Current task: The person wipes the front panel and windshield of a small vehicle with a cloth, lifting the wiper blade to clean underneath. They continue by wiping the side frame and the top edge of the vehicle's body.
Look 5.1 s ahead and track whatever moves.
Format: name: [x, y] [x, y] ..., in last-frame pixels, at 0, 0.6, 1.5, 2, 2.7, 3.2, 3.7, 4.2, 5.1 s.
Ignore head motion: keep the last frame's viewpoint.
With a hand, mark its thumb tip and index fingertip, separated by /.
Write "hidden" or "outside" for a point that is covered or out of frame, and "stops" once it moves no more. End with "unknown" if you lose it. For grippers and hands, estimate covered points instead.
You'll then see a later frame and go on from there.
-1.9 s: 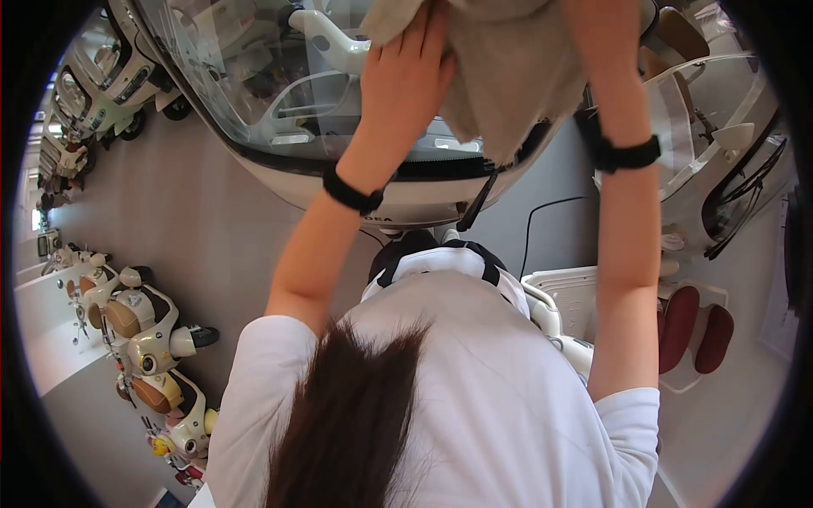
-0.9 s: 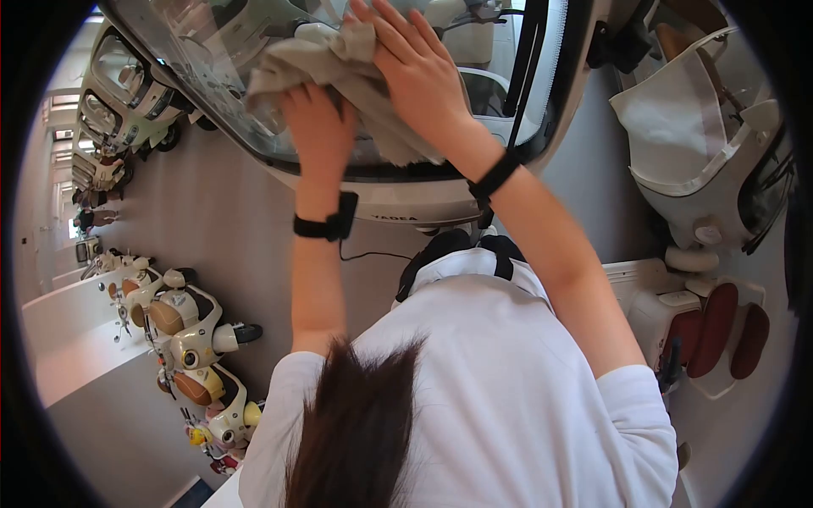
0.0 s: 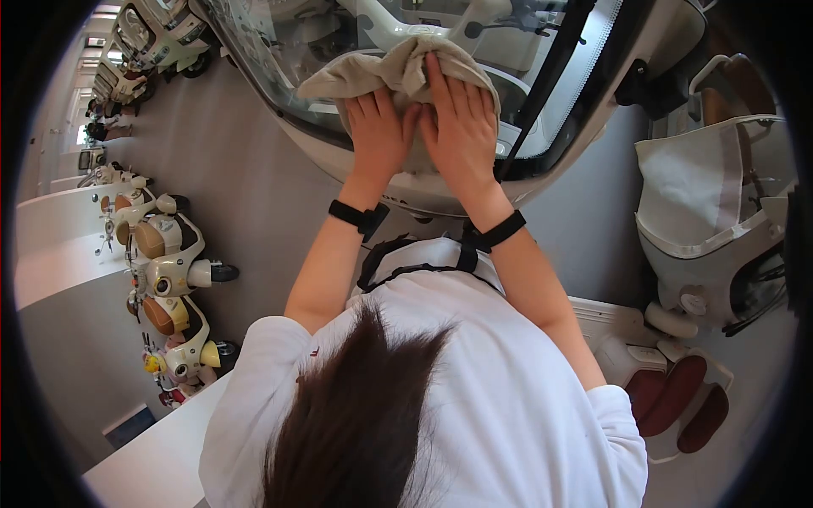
beige cleaning cloth: [404, 86] [339, 61] [264, 83] [241, 58] [260, 45] [238, 28] [321, 48] [285, 82] [321, 59]
left hand: [419, 108]/[379, 79] [358, 87]/[334, 50] [279, 84]/[263, 58] [239, 20]/outside [271, 55]/[256, 26] outside [304, 62]/[307, 31] [277, 92]/[270, 73] [305, 73]/[312, 41]
right hand: [427, 107]/[433, 57] [356, 75]/[365, 30] [266, 90]/[246, 65] [261, 42]/[245, 11] [275, 38]/[256, 8] outside [350, 68]/[354, 37] [301, 107]/[283, 82] [358, 56]/[346, 20]

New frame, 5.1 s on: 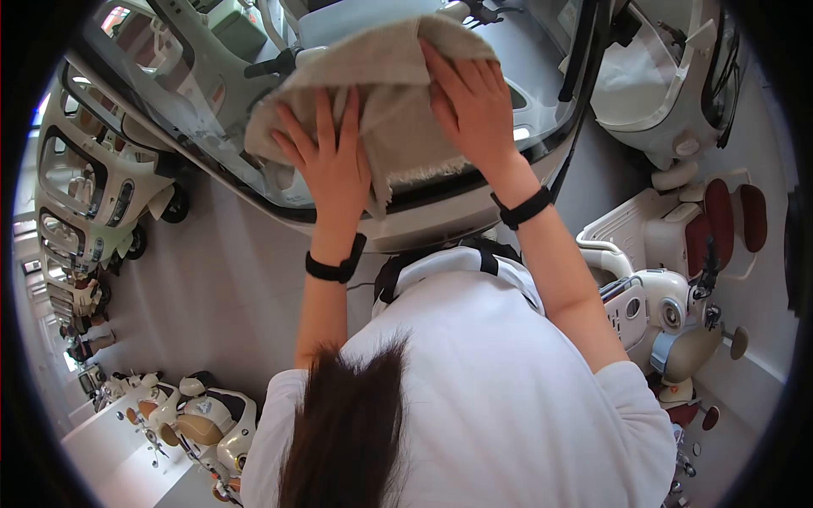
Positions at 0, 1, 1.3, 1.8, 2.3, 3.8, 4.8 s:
beige cleaning cloth: [387, 108] [509, 164] [496, 192] [421, 226] [493, 203] [574, 160] [564, 187]
left hand: [352, 139]/[359, 94] [497, 197]/[508, 183] [473, 224]/[487, 212] [388, 257]/[396, 235] [463, 232]/[478, 217] [532, 176]/[540, 152] [553, 196]/[549, 185]
right hand: [439, 89]/[423, 49] [514, 186]/[515, 166] [516, 206]/[519, 186] [475, 232]/[460, 215] [521, 211]/[525, 194] [605, 192]/[607, 169] [574, 196]/[577, 185]

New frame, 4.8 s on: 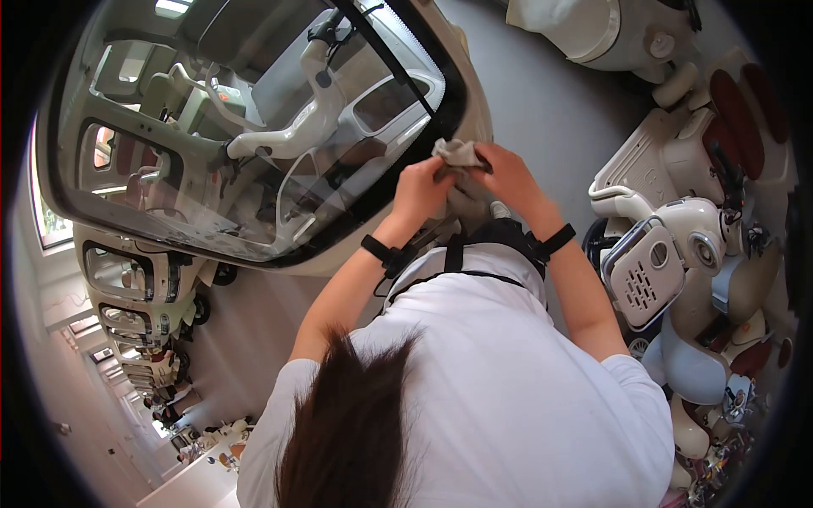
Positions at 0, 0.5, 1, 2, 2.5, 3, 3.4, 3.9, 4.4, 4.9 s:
beige cleaning cloth: [460, 163] [442, 138] [464, 171] [466, 144] [467, 105] [448, 28] [448, 16] outside [441, 10] [478, 90]
left hand: [454, 176]/[448, 167] [432, 148]/[428, 136] [453, 184]/[453, 170] [445, 168]/[464, 144] [460, 118]/[458, 93] [437, 45]/[424, 18] [430, 53]/[425, 19] outside [425, 25]/outside [472, 79]/[473, 64]
right hand: [470, 168]/[473, 154] [447, 143]/[449, 127] [472, 180]/[473, 165] [484, 152]/[488, 148] [475, 100]/[484, 81] [423, 30]/[428, 6] [432, 35]/[434, 12] outside [440, 31]/[444, 2] [464, 101]/[479, 76]

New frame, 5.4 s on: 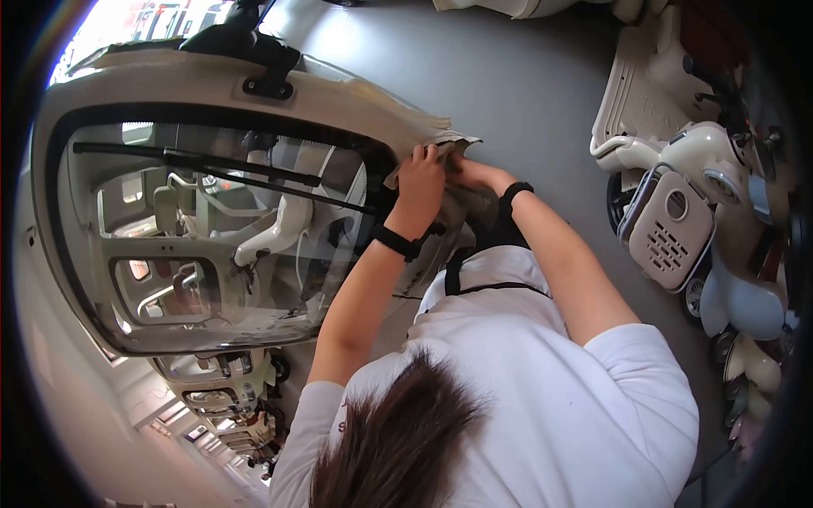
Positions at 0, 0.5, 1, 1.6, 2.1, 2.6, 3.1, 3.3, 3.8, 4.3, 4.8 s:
beige cleaning cloth: [445, 155] [317, 157] [278, 233] [273, 266] [268, 329] [280, 333] [268, 341] [272, 339] [271, 344] [278, 343] [292, 333]
left hand: [435, 177]/[431, 171] [299, 221]/[284, 191] [273, 290]/[253, 273] [272, 305]/[257, 296] [264, 349]/[248, 343] [285, 334]/[265, 330] [265, 339]/[245, 345] [276, 343]/[258, 345] [272, 342]/[257, 345] [269, 344]/[253, 348] [291, 334]/[268, 337]
right hand: [442, 178]/[443, 153] [341, 166]/[335, 125] [284, 214]/[271, 188] [278, 243]/[266, 229] [276, 312]/[262, 306] [288, 331]/[272, 326] [270, 337]/[262, 331] [282, 339]/[271, 336] [278, 347]/[271, 344] [291, 343]/[286, 341] [316, 327]/[308, 324]

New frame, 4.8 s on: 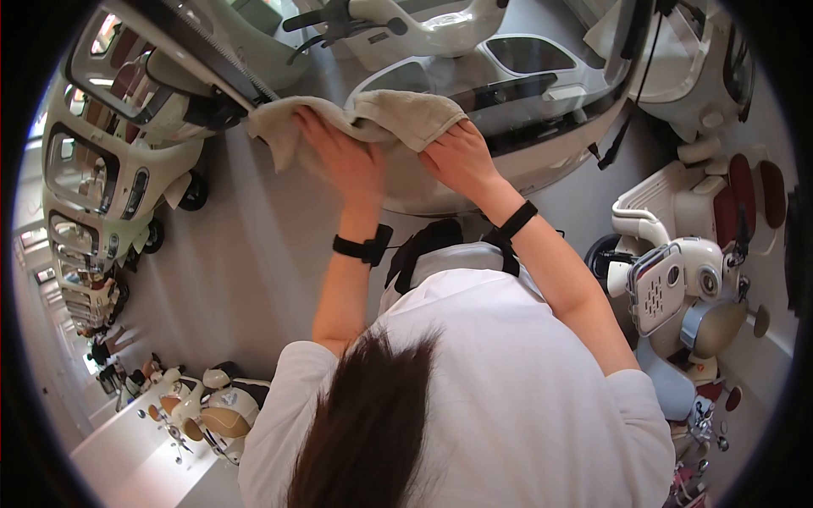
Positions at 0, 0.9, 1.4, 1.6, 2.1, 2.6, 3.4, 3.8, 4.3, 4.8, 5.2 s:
beige cleaning cloth: [375, 133] [543, 164] [540, 169] [550, 161] [584, 128] [554, 154] [358, 191] [383, 197] [329, 175] [401, 196] [481, 184]
left hand: [362, 135]/[322, 111] [509, 195]/[541, 167] [497, 210]/[528, 182] [512, 190]/[537, 165] [564, 162]/[574, 150] [513, 201]/[534, 174] [343, 216]/[342, 191] [371, 219]/[369, 199] [319, 197]/[315, 175] [384, 204]/[384, 192] [448, 203]/[463, 177]
right hand: [429, 151]/[418, 138] [560, 166]/[567, 148] [547, 186]/[555, 170] [560, 166]/[568, 150] [600, 119]/[613, 108] [560, 164]/[569, 146] [393, 214]/[375, 195] [419, 218]/[402, 199] [366, 213]/[345, 190] [429, 198]/[413, 185] [505, 190]/[502, 169]

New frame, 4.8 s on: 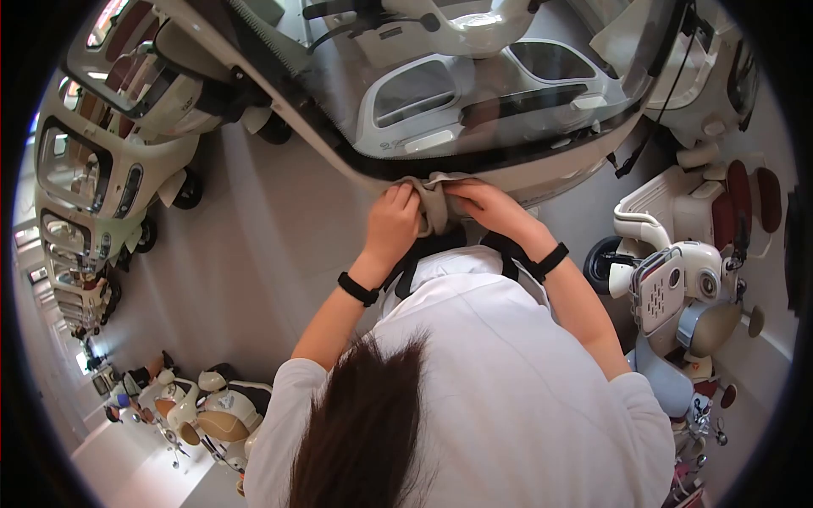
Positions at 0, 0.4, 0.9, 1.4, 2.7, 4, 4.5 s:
beige cleaning cloth: [433, 201] [512, 191] [567, 180] [591, 177] [587, 178] [431, 196] [547, 178]
left hand: [414, 209]/[415, 196] [480, 209]/[496, 184] [538, 198]/[560, 180] [573, 193]/[591, 182] [554, 194]/[581, 176] [411, 218]/[415, 192] [506, 209]/[534, 184]
right hand: [462, 204]/[445, 190] [535, 198]/[533, 177] [569, 177]/[583, 170] [591, 176]/[605, 164] [582, 192]/[595, 177] [462, 211]/[448, 197] [559, 194]/[564, 182]

